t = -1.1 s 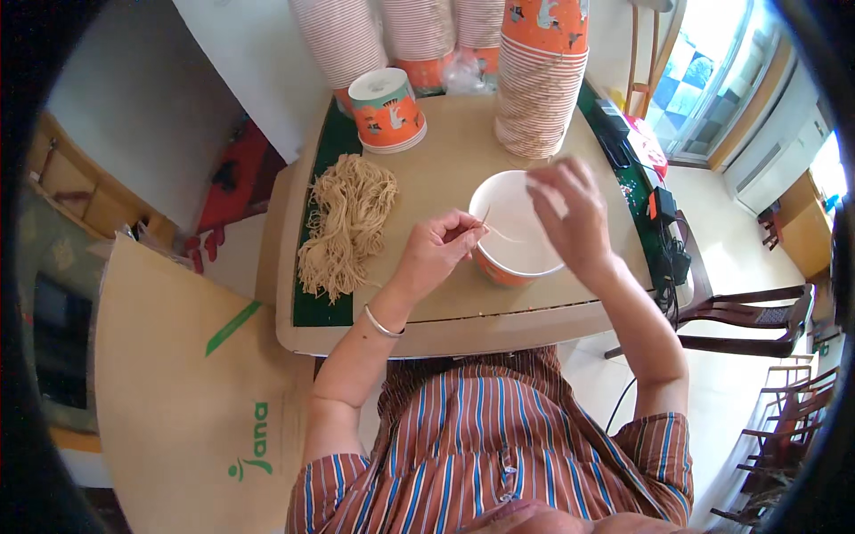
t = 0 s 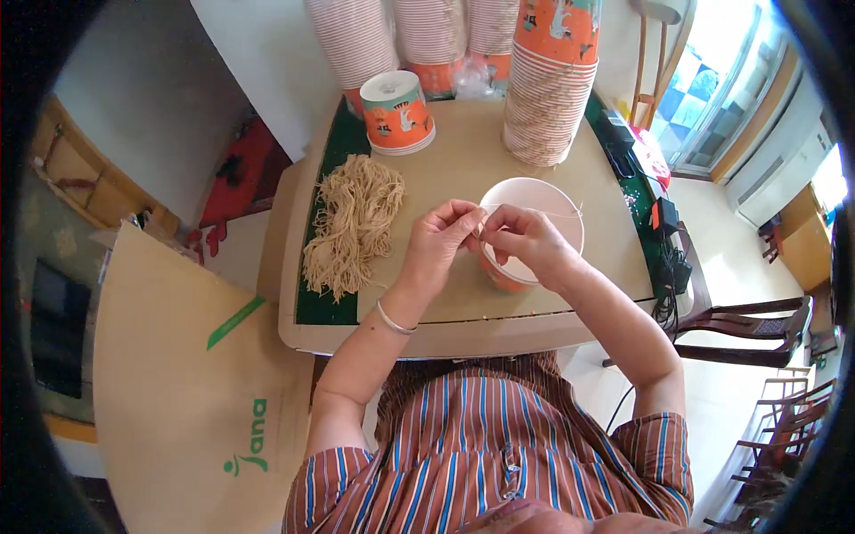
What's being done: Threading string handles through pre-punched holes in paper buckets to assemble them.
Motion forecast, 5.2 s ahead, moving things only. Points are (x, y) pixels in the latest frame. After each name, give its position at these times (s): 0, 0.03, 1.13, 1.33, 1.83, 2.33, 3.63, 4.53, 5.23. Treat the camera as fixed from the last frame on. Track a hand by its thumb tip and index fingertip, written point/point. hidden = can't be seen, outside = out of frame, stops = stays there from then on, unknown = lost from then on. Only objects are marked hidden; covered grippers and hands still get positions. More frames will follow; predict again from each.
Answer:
beige string handle: (489, 210) (489, 209) (494, 204) (494, 205) (475, 205) (467, 228) (471, 235) (469, 229) (476, 248)
left hand: (477, 213)/(481, 215) (476, 213)/(480, 215) (466, 209)/(470, 198) (473, 217)/(480, 196) (474, 212)/(483, 185) (454, 236)/(458, 224) (465, 229)/(464, 229) (457, 220)/(456, 224) (473, 259)/(466, 254)
right hand: (486, 238)/(484, 237) (487, 238)/(484, 238) (484, 235)/(482, 236) (479, 241)/(477, 240) (475, 241)/(471, 243) (476, 224)/(472, 232) (479, 225)/(480, 226) (480, 232)/(479, 232) (479, 234)/(481, 231)

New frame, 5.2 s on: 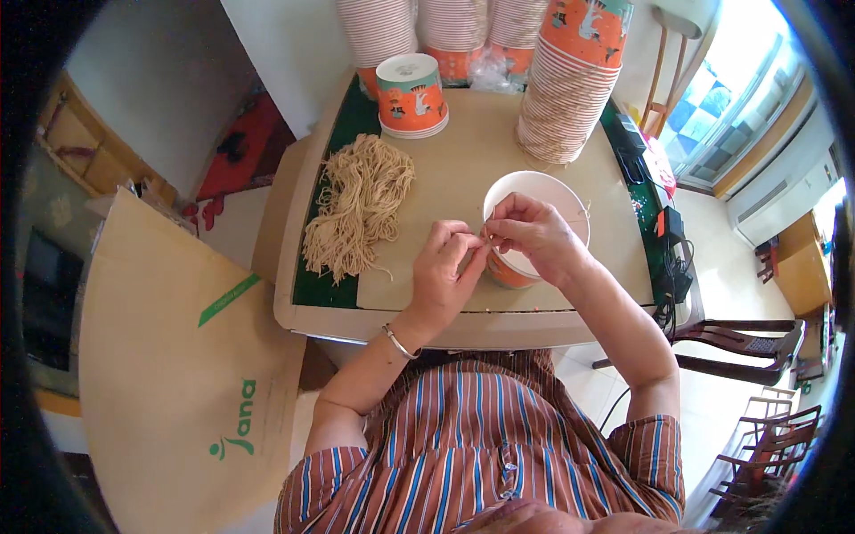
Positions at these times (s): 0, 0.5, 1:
left hand: (483, 250)/(477, 245) (477, 237)/(477, 224) (482, 243)/(483, 227)

